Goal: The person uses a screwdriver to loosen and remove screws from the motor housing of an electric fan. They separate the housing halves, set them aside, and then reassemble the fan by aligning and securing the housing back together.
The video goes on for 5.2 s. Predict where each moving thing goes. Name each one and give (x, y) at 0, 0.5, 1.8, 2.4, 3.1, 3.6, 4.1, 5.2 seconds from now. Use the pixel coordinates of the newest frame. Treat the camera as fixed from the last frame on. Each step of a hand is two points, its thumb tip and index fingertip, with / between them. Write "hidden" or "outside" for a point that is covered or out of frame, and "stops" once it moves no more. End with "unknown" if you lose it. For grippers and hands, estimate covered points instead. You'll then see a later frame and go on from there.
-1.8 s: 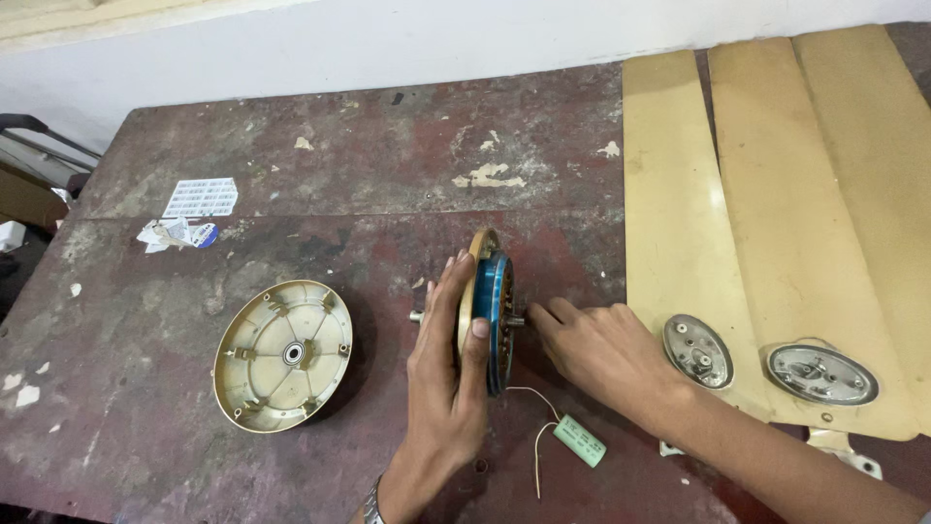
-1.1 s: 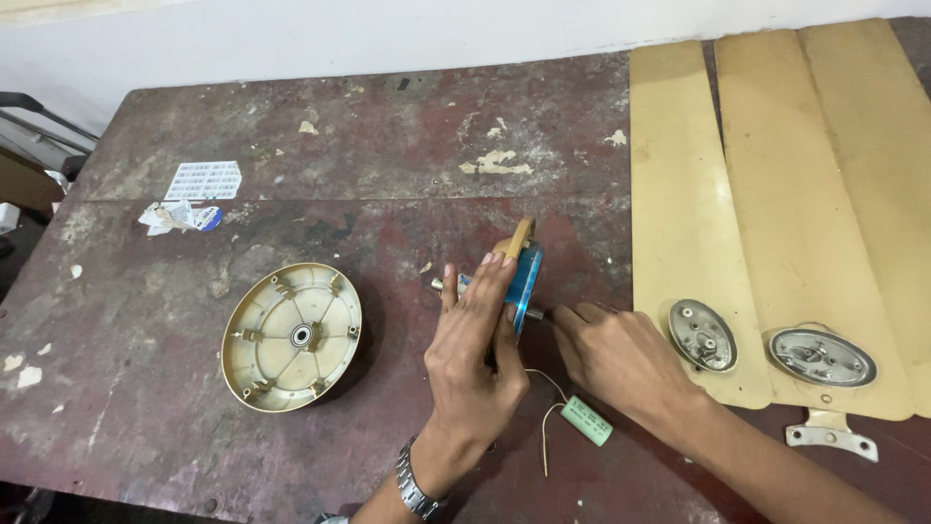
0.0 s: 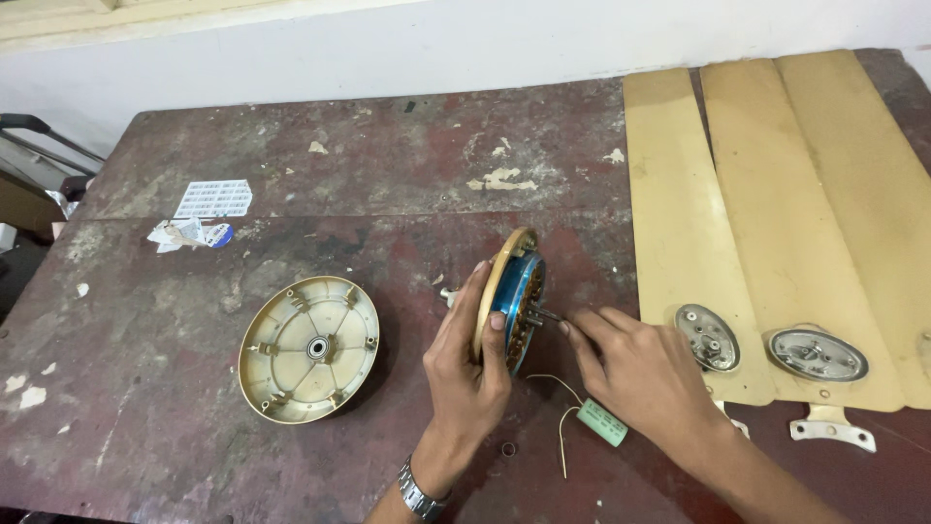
fan motor with blue rotor and tan cover: (514, 303) (501, 304) (500, 290) (489, 288) (483, 292) (494, 290) (492, 292) (485, 293)
dark-handled screwdriver: (567, 323) (558, 340) (568, 317) (556, 321) (554, 322) (572, 295) (566, 298) (548, 296)
left hand: (499, 310)/(483, 266) (477, 318)/(466, 276) (483, 308)/(475, 263) (464, 304)/(448, 258) (452, 306)/(441, 262) (480, 316)/(461, 266) (465, 314)/(457, 264) (453, 313)/(443, 262)
right hand: (572, 332)/(577, 317) (545, 341)/(554, 337) (557, 321)/(560, 312) (543, 314)/(541, 302) (555, 324)/(547, 305) (565, 305)/(566, 293) (554, 309)/(550, 289) (552, 303)/(560, 295)

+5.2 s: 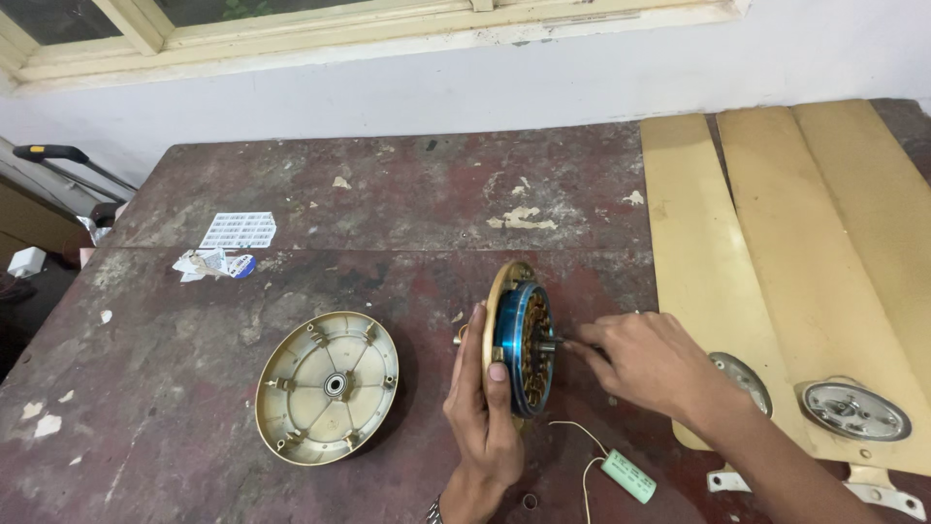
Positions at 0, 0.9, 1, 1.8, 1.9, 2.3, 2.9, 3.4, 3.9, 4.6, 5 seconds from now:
dark-handled screwdriver: (579, 344) (593, 345) (588, 371) (587, 376) (601, 335) (591, 374) (596, 333) (588, 338) (590, 333) (595, 367) (593, 362)
left hand: (490, 365)/(476, 310) (510, 369)/(497, 315) (508, 366)/(496, 313) (508, 364)/(495, 310) (508, 366)/(493, 313) (502, 365)/(485, 311) (515, 366)/(501, 312) (531, 370)/(506, 313) (503, 363)/(481, 311) (491, 365)/(471, 312) (515, 372)/(496, 314)
right hand: (584, 352)/(590, 342) (589, 355)/(600, 357) (582, 370)/(583, 365) (585, 379)/(581, 367) (582, 349)/(579, 336) (588, 380)/(586, 371) (581, 351)/(589, 339) (582, 351)/(591, 355) (583, 350)/(586, 345) (578, 377)/(582, 370) (582, 375)/(580, 368)

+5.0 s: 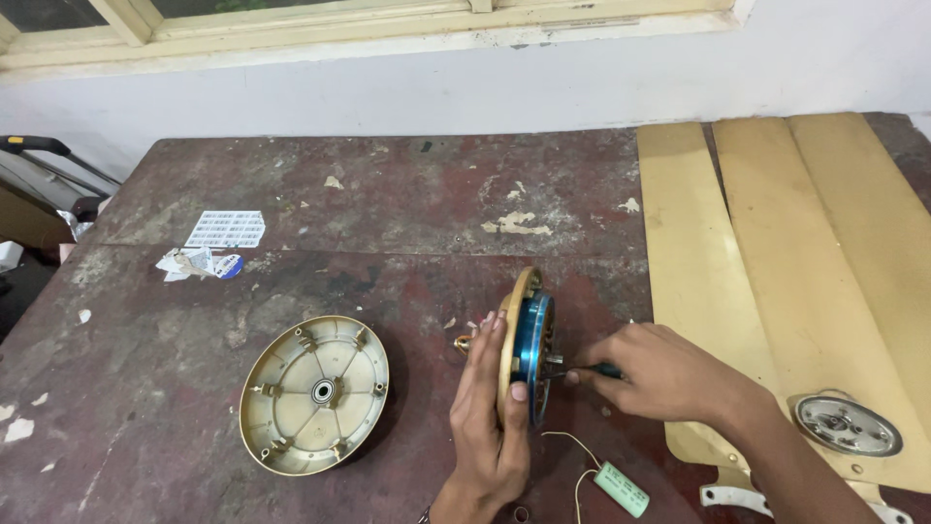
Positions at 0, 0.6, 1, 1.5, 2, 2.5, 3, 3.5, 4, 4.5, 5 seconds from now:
fan motor with blue rotor and tan cover: (529, 348) (526, 346) (531, 346) (528, 347) (517, 350) (511, 348) (517, 343) (523, 342) (542, 339) (540, 346) (541, 348)
dark-handled screwdriver: (591, 370) (590, 350) (586, 355) (591, 338) (582, 362) (583, 369) (591, 330) (582, 339) (590, 356) (598, 349) (579, 384)
left hand: (513, 379)/(494, 320) (521, 378)/(501, 320) (525, 376)/(504, 320) (514, 377)/(498, 320) (497, 372)/(478, 316) (485, 368)/(463, 314) (498, 370)/(475, 315) (508, 372)/(483, 316) (533, 382)/(513, 321) (520, 381)/(503, 321) (526, 382)/(511, 323)
right hand: (579, 383)/(577, 375) (574, 363)/(585, 362) (582, 373)/(604, 383) (575, 366)/(587, 355) (580, 371)/(580, 360) (602, 380)/(590, 362) (583, 349)/(584, 331) (577, 351)/(583, 340) (584, 371)/(594, 365) (580, 368)/(593, 367) (587, 390)/(597, 390)

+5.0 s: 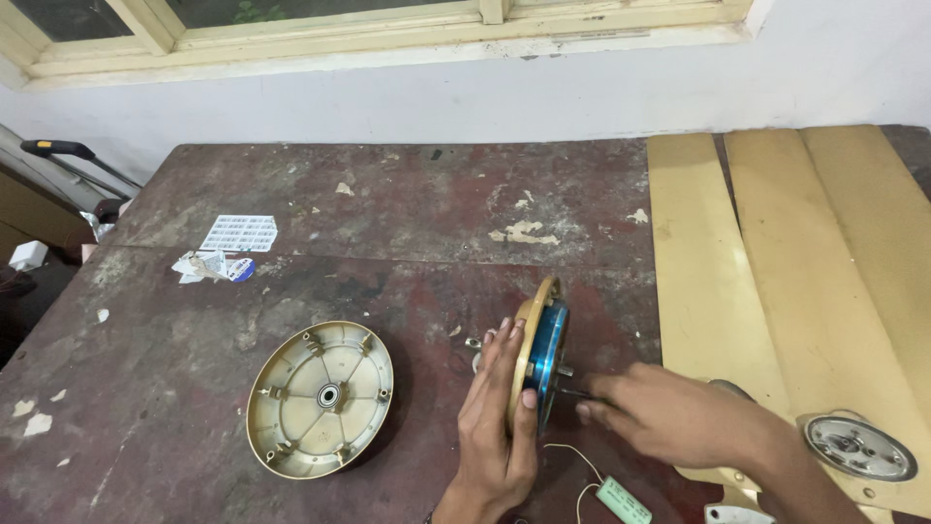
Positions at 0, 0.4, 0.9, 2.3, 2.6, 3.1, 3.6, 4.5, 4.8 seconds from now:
fan motor with blue rotor and tan cover: (543, 355) (538, 355) (535, 351) (534, 348) (515, 352) (525, 352) (522, 353) (530, 353) (535, 353)
dark-handled screwdriver: (582, 393) (602, 356) (574, 371) (607, 394) (601, 385) (596, 372) (593, 336) (610, 369) (606, 396)
left hand: (527, 389)/(513, 330) (524, 388)/(506, 329) (509, 378)/(493, 323) (511, 379)/(492, 321) (483, 370)/(462, 316) (495, 376)/(476, 320) (499, 379)/(476, 323) (517, 386)/(488, 324) (515, 385)/(500, 324)
right hand: (589, 399)/(599, 399) (583, 377)/(589, 370) (587, 383)/(595, 389) (595, 408)/(590, 396) (592, 398)/(599, 393) (586, 382)/(586, 370) (595, 346)/(591, 330) (613, 388)/(619, 385) (589, 400)/(588, 396)

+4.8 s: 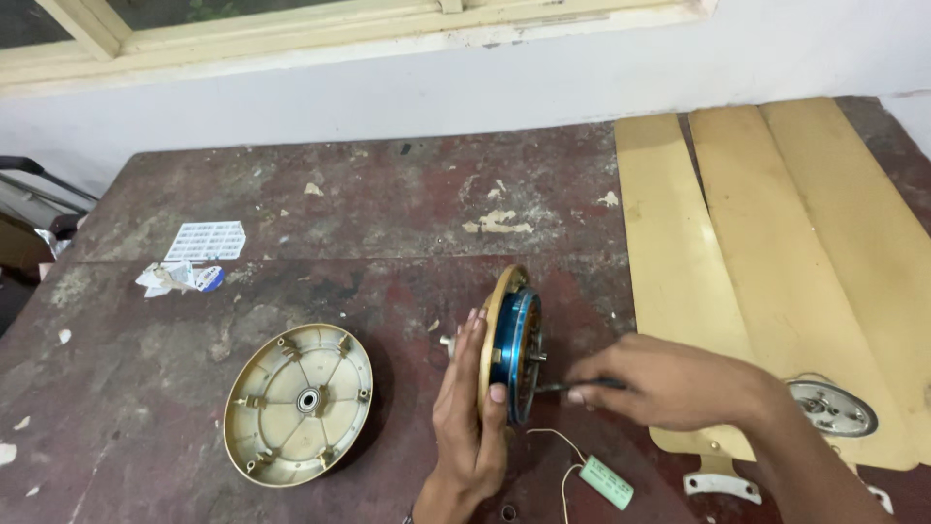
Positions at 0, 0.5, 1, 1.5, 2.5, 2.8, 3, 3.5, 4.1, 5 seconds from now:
fan motor with blue rotor and tan cover: (511, 346) (506, 343) (514, 347) (499, 342) (492, 347) stops
dark-handled screwdriver: (585, 384) (590, 337) (628, 302) (620, 301) (576, 374) (575, 367) (570, 364) (574, 366) (608, 363) (572, 343)
left hand: (492, 380)/(474, 319) (488, 380)/(471, 317) (489, 382)/(482, 321) (447, 347)/(452, 300) (433, 341)/(440, 296) (432, 344)/(437, 297) (436, 348)/(438, 299) (435, 350)/(433, 300) (440, 357)/(439, 306) (446, 357)/(441, 305)
right hand: (567, 389)/(567, 385) (572, 351)/(560, 341) (600, 317)/(591, 316) (602, 315)/(615, 316) (571, 394)/(575, 368) (569, 386)/(576, 360) (566, 383)/(575, 357) (569, 387)/(581, 348) (581, 382)/(595, 367) (561, 357)/(572, 334)

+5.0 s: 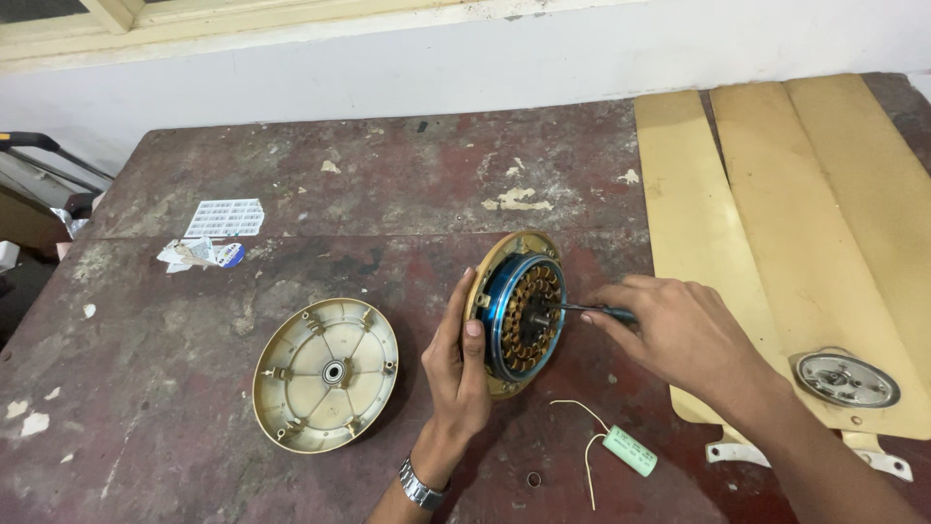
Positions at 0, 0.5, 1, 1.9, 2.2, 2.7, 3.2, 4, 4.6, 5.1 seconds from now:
dark-handled screwdriver: (596, 309) (579, 329) (583, 310) (586, 322) (584, 314) (584, 325) (594, 315) (606, 342) (611, 319) (615, 331)
right hand: (586, 321)/(595, 300) (572, 339)/(574, 321) (580, 325)/(575, 301) (579, 336)/(584, 323) (586, 333)/(589, 322) (580, 341)/(589, 329) (584, 338)/(593, 327) (591, 354)/(592, 347) (593, 334)/(602, 320) (595, 349)/(596, 321)

